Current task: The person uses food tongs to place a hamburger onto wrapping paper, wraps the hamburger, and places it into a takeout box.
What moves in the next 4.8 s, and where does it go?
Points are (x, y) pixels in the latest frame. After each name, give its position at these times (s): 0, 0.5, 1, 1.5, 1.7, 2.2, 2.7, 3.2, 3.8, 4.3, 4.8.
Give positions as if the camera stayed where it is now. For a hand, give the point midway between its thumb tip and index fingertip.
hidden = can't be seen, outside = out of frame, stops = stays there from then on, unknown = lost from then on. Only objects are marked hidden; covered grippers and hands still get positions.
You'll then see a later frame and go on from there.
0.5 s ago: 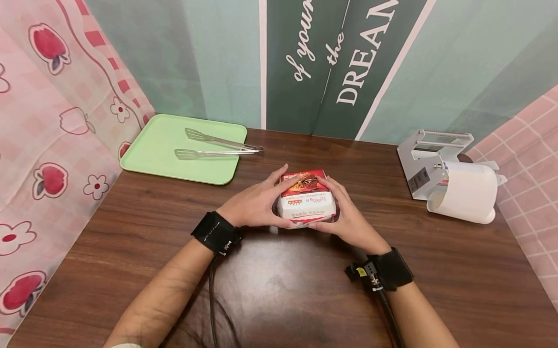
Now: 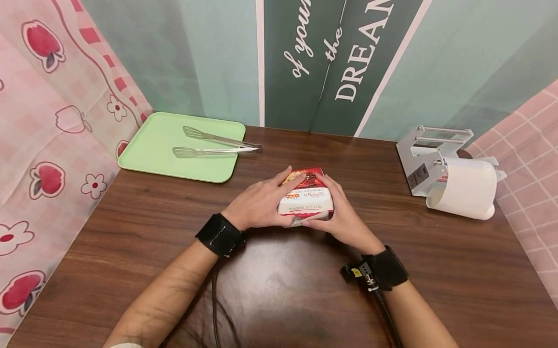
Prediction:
right hand: (315, 199) (316, 198) (319, 196) (320, 193) stops

